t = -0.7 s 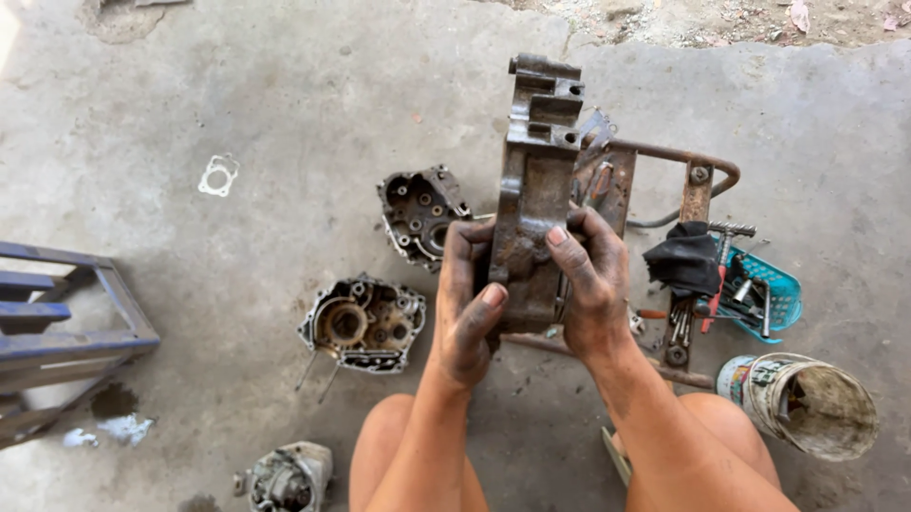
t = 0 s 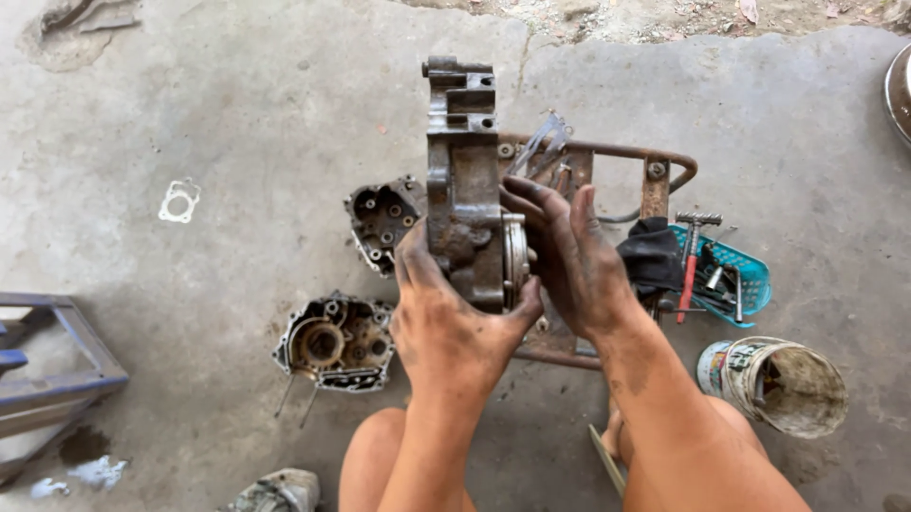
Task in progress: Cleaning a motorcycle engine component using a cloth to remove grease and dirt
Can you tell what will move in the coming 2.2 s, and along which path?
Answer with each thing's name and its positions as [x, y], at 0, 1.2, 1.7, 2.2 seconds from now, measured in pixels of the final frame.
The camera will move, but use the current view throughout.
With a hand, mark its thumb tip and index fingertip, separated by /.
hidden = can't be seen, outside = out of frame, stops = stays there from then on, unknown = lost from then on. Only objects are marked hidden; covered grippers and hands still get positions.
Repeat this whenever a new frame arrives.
greasy dark engine crankcase half: [467, 188] [498, 163] [490, 173] [499, 190]
metal shaft with gear: hidden hidden [558, 248] [560, 223]
left hand: [531, 285]/[424, 222] [549, 257]/[455, 186] [550, 265]/[447, 201] [554, 289]/[452, 225]
right hand: [595, 187]/[501, 177] [528, 299]/[532, 287] [556, 254]/[547, 234] [573, 232]/[561, 252]

